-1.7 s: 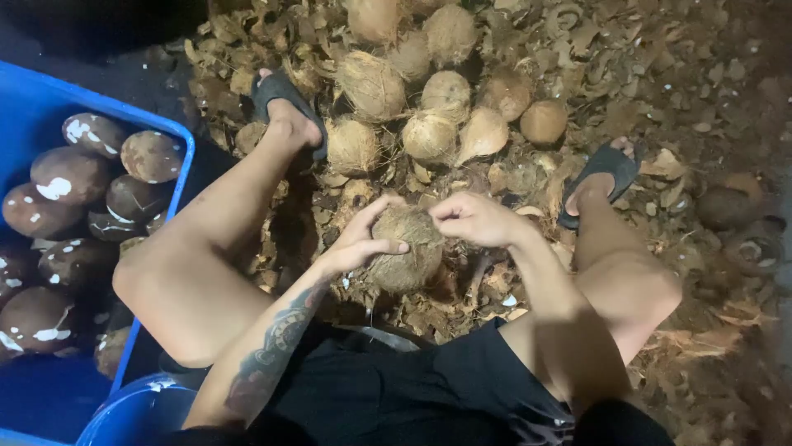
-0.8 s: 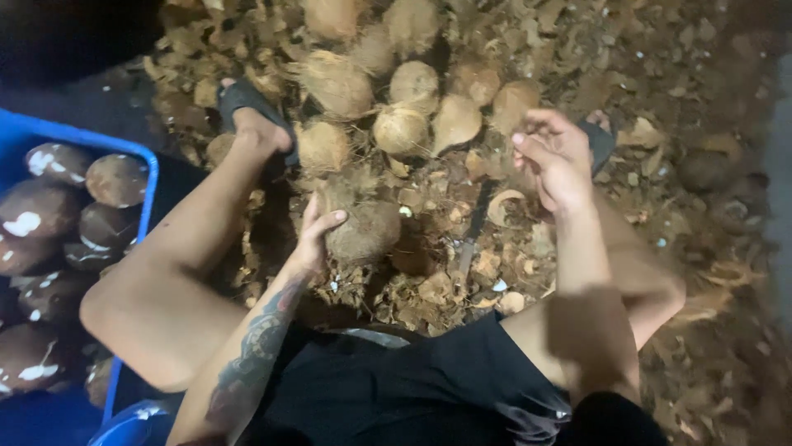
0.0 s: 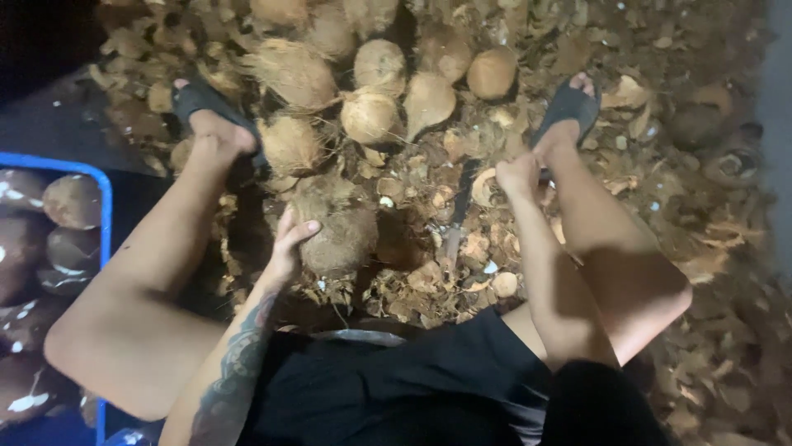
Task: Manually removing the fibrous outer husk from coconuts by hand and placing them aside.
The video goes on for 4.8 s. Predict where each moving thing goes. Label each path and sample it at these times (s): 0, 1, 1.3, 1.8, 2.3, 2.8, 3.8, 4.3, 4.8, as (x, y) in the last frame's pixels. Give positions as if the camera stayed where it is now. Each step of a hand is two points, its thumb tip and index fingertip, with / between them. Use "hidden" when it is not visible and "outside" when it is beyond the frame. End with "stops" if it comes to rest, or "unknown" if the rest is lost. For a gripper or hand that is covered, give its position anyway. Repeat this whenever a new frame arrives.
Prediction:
brown fibrous coconut: (337, 229) (338, 225) (323, 211) (327, 218) (336, 221) (346, 232) (352, 226) (340, 232) (343, 234)
left hand: (316, 222)/(309, 192) (311, 212)/(318, 175) (282, 197)/(305, 179) (293, 211)/(305, 199) (307, 210)/(297, 179) (338, 224)/(323, 185) (315, 225)/(314, 196) (303, 221)/(289, 203) (306, 224)/(296, 191)
right hand: (502, 167)/(512, 161) (367, 177)/(363, 172) (444, 135)/(456, 131) (516, 177)/(512, 178) (495, 158)/(519, 112) (349, 213)/(350, 200) (501, 106)/(505, 108) (528, 176)/(524, 163) (488, 155)/(497, 149)

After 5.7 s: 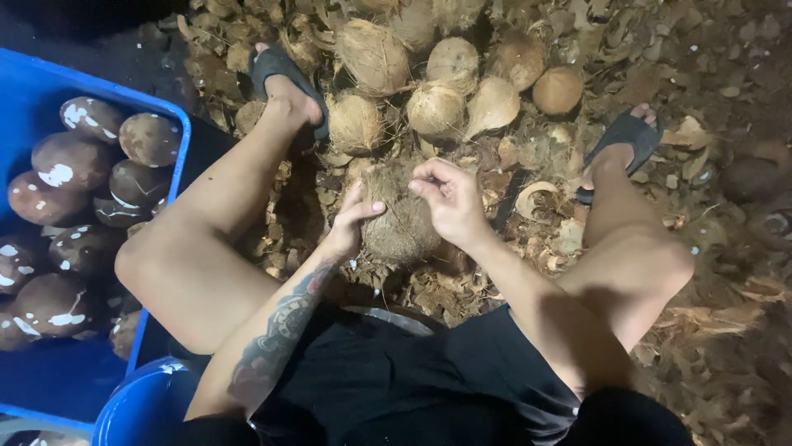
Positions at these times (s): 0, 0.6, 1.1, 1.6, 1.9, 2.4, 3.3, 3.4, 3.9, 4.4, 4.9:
brown fibrous coconut: (400, 219) (398, 217) (380, 221) (385, 216) (393, 210) (398, 214) (408, 197) (399, 200) (396, 207) (423, 239) (425, 235)
long dark-bladed knife: (502, 216) (502, 216) (502, 216) (502, 216) (497, 236) (534, 187) (679, 215) (674, 216) hidden hidden hidden
left hand: (385, 202)/(381, 162) (371, 201)/(375, 171) (343, 212)/(341, 193) (354, 201)/(352, 177) (371, 191)/(366, 161) (378, 192)/(364, 166) (387, 181)/(386, 144) (377, 186)/(379, 161) (371, 193)/(368, 163) (408, 223)/(406, 178) (414, 215)/(418, 178)
right hand: (411, 182)/(409, 184) (594, 116)/(597, 121) (575, 186)/(576, 177) (487, 214)/(498, 223) (493, 227)/(500, 229) (528, 184)/(532, 173) (613, 132)/(665, 110) (674, 111)/(667, 120) (644, 185)/(640, 162) (447, 222)/(449, 193) (446, 195)/(448, 190)

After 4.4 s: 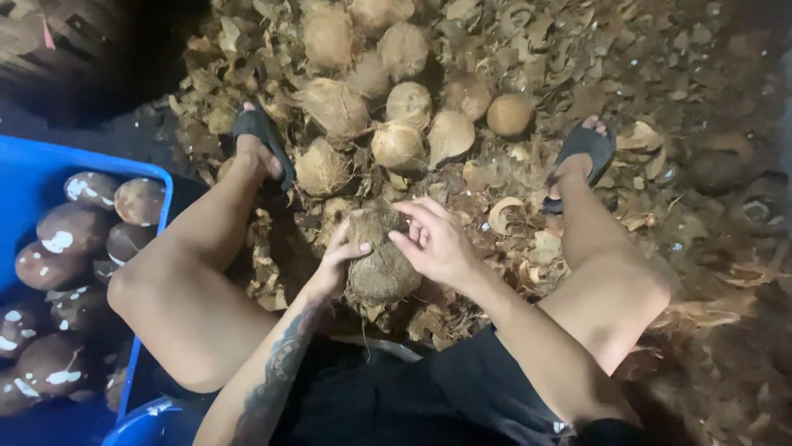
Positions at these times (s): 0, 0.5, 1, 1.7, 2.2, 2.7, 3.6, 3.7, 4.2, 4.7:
brown fibrous coconut: (382, 258) (386, 254) (386, 248) (360, 222) (348, 229) (357, 237) (381, 255) (379, 254) (375, 256) (373, 253)
left hand: (367, 244)/(365, 205) (372, 236)/(377, 204) (354, 228)/(361, 198) (322, 214)/(341, 195) (311, 229)/(325, 212) (324, 229)/(332, 206) (367, 246)/(365, 207) (357, 241)/(363, 209) (364, 252)/(365, 209) (347, 244)/(350, 201)
right hand: (398, 237)/(396, 210) (398, 214)/(399, 209) (411, 187)/(413, 178) (476, 154)/(482, 164) (531, 206)/(534, 213) (510, 184)/(508, 171) (387, 229)/(386, 228) (402, 210)/(401, 212) (384, 227)/(377, 220) (409, 200)/(403, 200)

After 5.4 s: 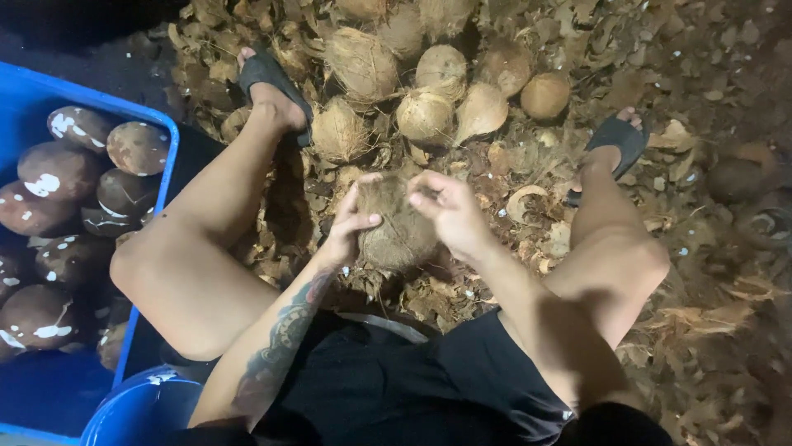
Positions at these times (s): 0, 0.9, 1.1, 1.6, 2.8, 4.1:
brown fibrous coconut: (398, 227) (396, 233) (396, 227) (391, 229) (382, 212) (355, 196)
left hand: (383, 219)/(384, 173) (376, 220)/(385, 175) (371, 208)/(373, 175) (354, 209)/(363, 188) (347, 181)/(383, 179) (318, 185)/(339, 171)
right hand: (411, 203)/(403, 198) (439, 172)/(438, 169) (472, 147)/(469, 144) (437, 186)/(427, 174) (430, 180)/(422, 179) (589, 163)/(589, 168)

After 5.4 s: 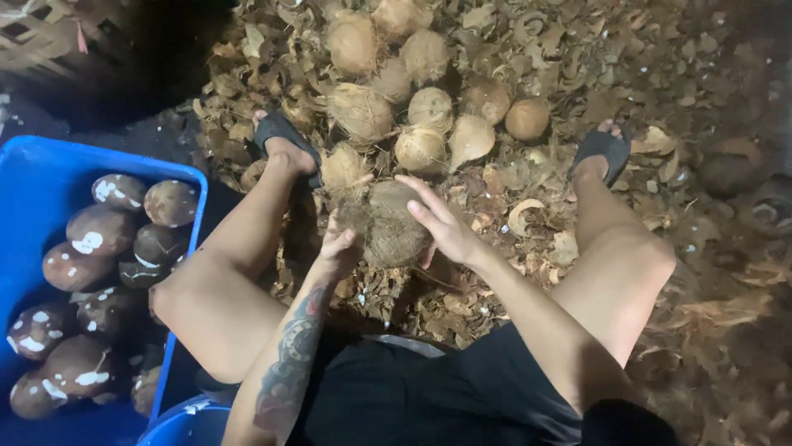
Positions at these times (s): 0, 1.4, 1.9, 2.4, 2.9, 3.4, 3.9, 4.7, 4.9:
left hand: (352, 236)/(343, 205) (393, 225)/(393, 185) (382, 224)/(374, 185) (396, 239)/(380, 188) (391, 233)/(373, 181) (399, 244)/(379, 188) (387, 228)/(366, 188) (379, 226)/(371, 190) (357, 219)/(367, 214)
right hand: (408, 203)/(394, 179) (414, 217)/(414, 213) (398, 220)/(393, 206) (400, 209)/(401, 209) (381, 220)/(379, 205) (432, 181)/(429, 192) (523, 149)/(521, 148) (479, 191)/(478, 178) (424, 201)/(417, 199)

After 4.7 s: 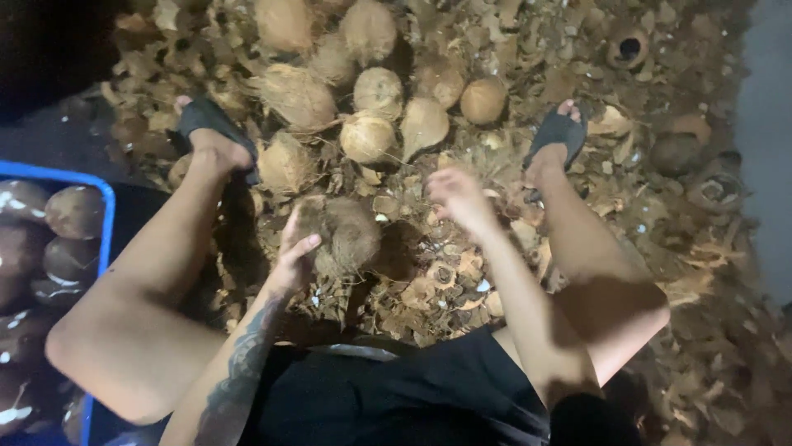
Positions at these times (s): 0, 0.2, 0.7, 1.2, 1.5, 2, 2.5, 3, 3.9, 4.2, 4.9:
brown fibrous coconut: (342, 237) (341, 239) (346, 254) (360, 278) (357, 283) (361, 266) (355, 271) (367, 258) (343, 248) (312, 232) (329, 241)
left hand: (320, 235)/(312, 192) (299, 223)/(314, 214) (338, 238)/(333, 215) (376, 266)/(369, 229) (377, 276)/(371, 235) (355, 269)/(354, 216) (343, 289)/(357, 223) (349, 277)/(353, 211) (299, 249)/(325, 215) (276, 238)/(299, 206) (299, 247)/(316, 217)
right hand: (431, 188)/(430, 173) (368, 206)/(363, 200) (360, 230)/(376, 220) (378, 250)/(375, 230) (376, 253)/(374, 242) (396, 197)/(391, 197) (383, 224)/(386, 244) (433, 188)/(413, 197) (459, 179)/(456, 178) (506, 194)/(509, 176) (364, 220)/(366, 199)

